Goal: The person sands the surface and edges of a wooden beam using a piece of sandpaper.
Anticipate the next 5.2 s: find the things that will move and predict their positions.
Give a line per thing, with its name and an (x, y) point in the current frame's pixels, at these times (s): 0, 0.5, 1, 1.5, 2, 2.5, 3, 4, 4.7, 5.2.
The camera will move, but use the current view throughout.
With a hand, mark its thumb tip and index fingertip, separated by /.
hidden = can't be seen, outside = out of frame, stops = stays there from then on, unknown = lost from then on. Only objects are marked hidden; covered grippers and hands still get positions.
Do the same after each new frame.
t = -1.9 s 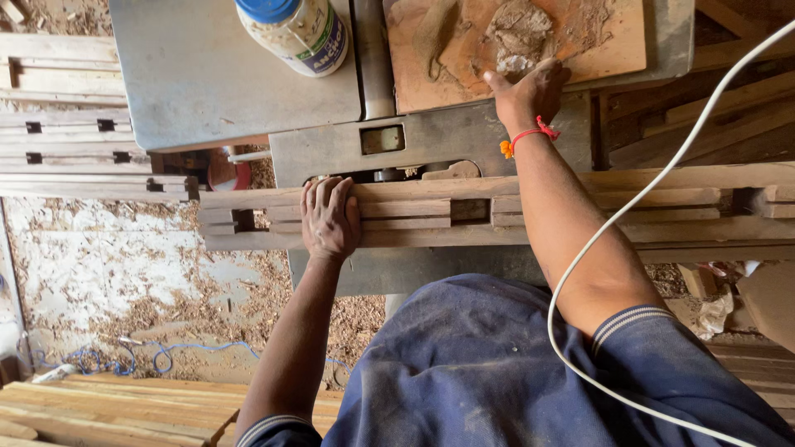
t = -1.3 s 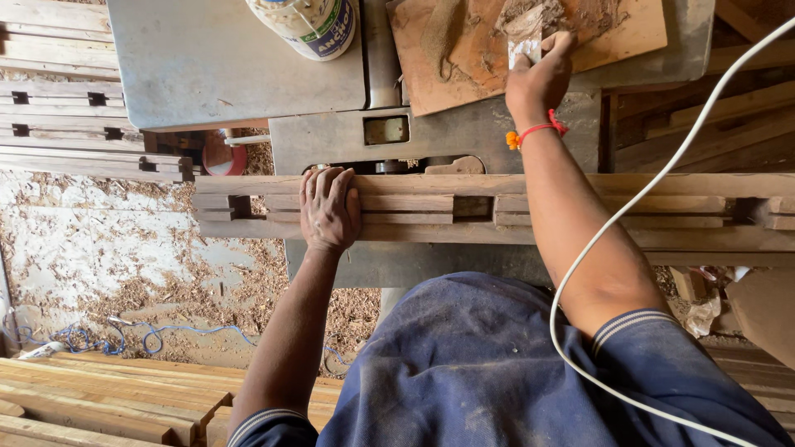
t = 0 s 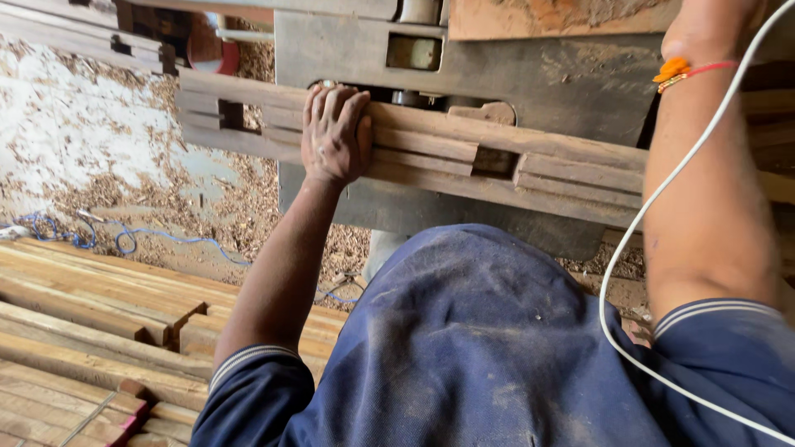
long wooden beam with mortises: (492, 163) (493, 161) (505, 154) (516, 121) (507, 158) (493, 177) (478, 175) (476, 161) stops
small scraper with wood filler: hidden (790, 81) outside outside outside outside (624, 205) (647, 201) (670, 237) (607, 225)
left hand: (367, 119)/(364, 93) (382, 119)/(370, 85) (509, 135)/(528, 95) (514, 134)/(546, 77) (487, 228)/(517, 145) (468, 231)/(506, 155) (380, 206)/(393, 86) (380, 164)/(385, 76) stops

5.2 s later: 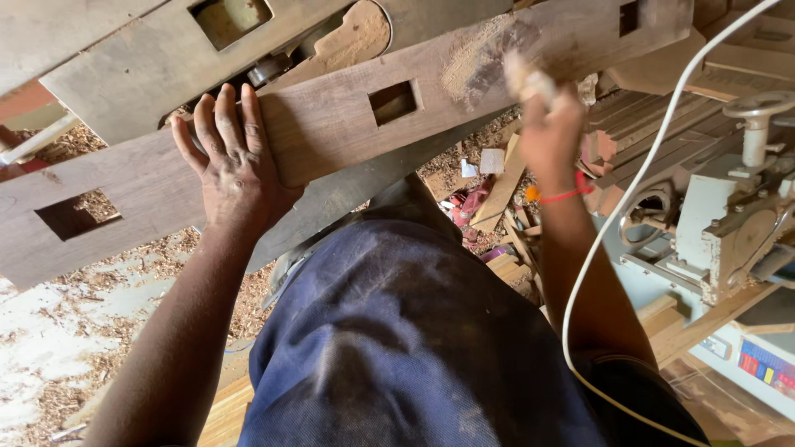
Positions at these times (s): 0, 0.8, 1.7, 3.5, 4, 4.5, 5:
long wooden beam with mortises: (393, 103) (392, 103) (395, 112) (408, 118) (421, 94) (407, 86) (350, 78)
small scraper with wood filler: (528, 79) (569, 70) (579, 62) (543, 52) (548, 130) (588, 122) (608, 124)
left hand: (300, 174)/(241, 84) (297, 173)/(242, 85) (303, 175)/(246, 89) (315, 176)/(260, 93) (288, 213)/(169, 140) (185, 229)/(139, 192) (152, 233)/(153, 214)
right hand: (540, 97)/(533, 91) (566, 99)/(564, 81) (582, 71)/(588, 75) (554, 61)/(561, 58) (543, 134)/(547, 119) (604, 128)/(606, 122) (625, 138)/(628, 134)

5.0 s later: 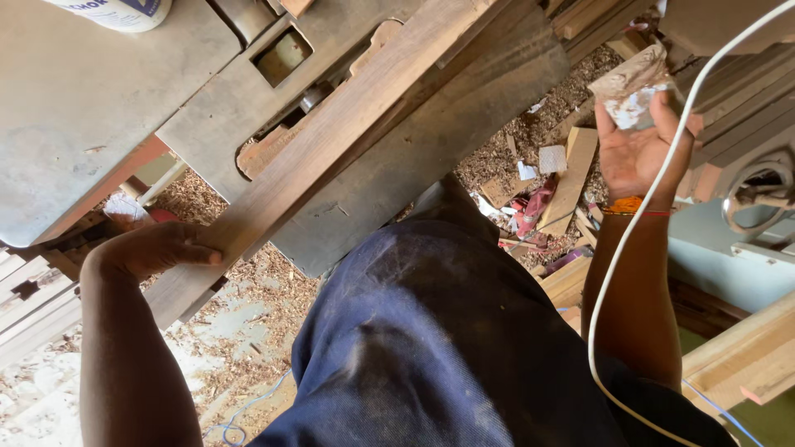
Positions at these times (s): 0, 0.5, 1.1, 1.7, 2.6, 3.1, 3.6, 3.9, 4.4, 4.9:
long wooden beam with mortises: (373, 106) (373, 119) (371, 122) (357, 138) (367, 136) (371, 127) (380, 124) (392, 118) (384, 110) (387, 109)
small scraper with wood filler: (635, 92) (574, 53) (502, 6) outside outside outside (487, 67) outside outside outside
left hand: (224, 264)/(226, 249) (273, 287)/(198, 210) (268, 271)/(200, 219) (272, 271)/(210, 223) (278, 277)/(214, 230) (283, 277)/(217, 230) (279, 283)/(208, 230) (281, 289)/(210, 238) (269, 285)/(206, 247) (272, 280)/(210, 242)
right hand: (656, 102)/(661, 97) outside (523, 48)/(501, 10) outside outside outside (517, 60)/(484, 68) outside outside outside

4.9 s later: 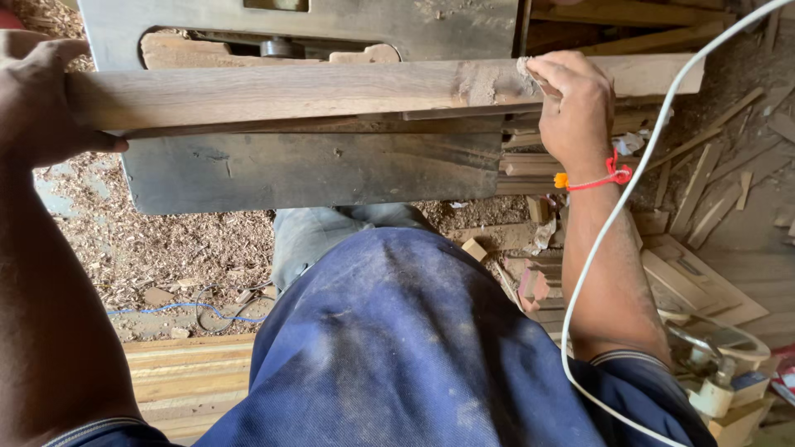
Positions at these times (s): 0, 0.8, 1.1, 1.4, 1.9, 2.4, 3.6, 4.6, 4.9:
small scraper with wood filler: (532, 75) (555, 86) (572, 79) (579, 67) (553, 105) (574, 86) (495, 83) (410, 103) (491, 83)
right hand: (549, 85)/(531, 65) (559, 88)/(545, 75) (583, 89)/(568, 69) (588, 76)/(584, 59) (555, 102)/(538, 97) (590, 88)/(572, 87) (511, 102)/(504, 75) (428, 118)/(413, 102) (505, 94)/(497, 73)

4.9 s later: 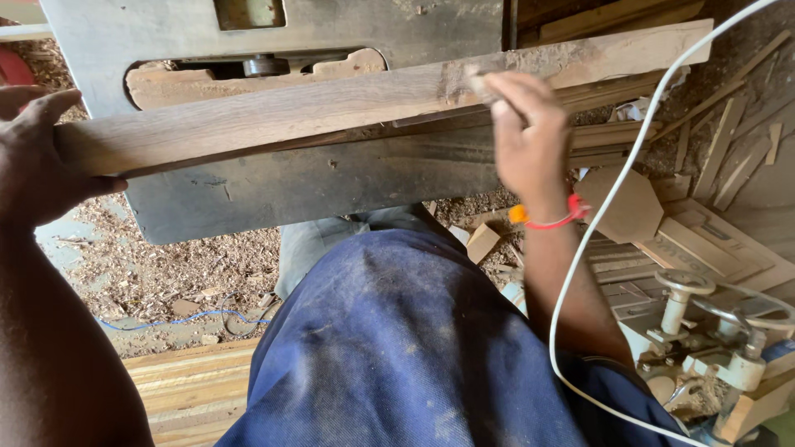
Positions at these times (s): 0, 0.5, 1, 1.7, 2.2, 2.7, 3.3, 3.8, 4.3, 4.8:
long wooden beam with mortises: (354, 104) (356, 102) (348, 104) (347, 99) (349, 106) (344, 90) (330, 85) (337, 88) (352, 83) (360, 87)
small scraper with wood filler: (482, 87) (517, 120) (535, 107) (575, 57) (565, 102) (493, 79) (434, 102) (439, 98) (517, 94) (621, 71)
left hand: (127, 184)/(74, 94) (128, 182)/(76, 93) (113, 178)/(62, 91) (114, 178)/(65, 87) (107, 182)/(53, 81) (107, 166)/(53, 59) (105, 150)/outside (284, 150)/(235, 16) (344, 147)/(323, 18) (350, 134)/(331, 40)
right hand: (499, 97)/(487, 77) (524, 120)/(511, 123) (552, 105)/(534, 109) (589, 68)/(575, 56) (585, 108)/(561, 94) (505, 93)/(492, 70) (443, 114)/(427, 93) (459, 105)/(439, 103) (518, 106)/(504, 88) (608, 95)/(637, 62)

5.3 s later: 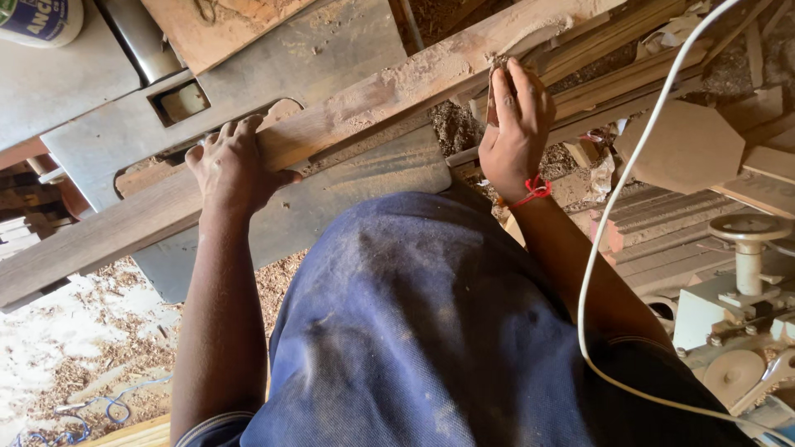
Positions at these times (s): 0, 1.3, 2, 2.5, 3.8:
long wooden beam with mortises: (304, 138) (306, 139) (305, 136) (308, 135) (339, 115)
small scraper with wood filler: (494, 77) (518, 45) (565, 27) (525, 56) (543, 61)
left hand: (301, 185)/(258, 119) (303, 187)/(257, 120) (298, 186)/(253, 114) (297, 179)/(253, 108) (325, 183)/(275, 84)
right hand: (502, 116)/(501, 74) (527, 55)/(524, 34) (570, 43)/(562, 18) (505, 93)/(532, 48) (559, 59)/(563, 50)

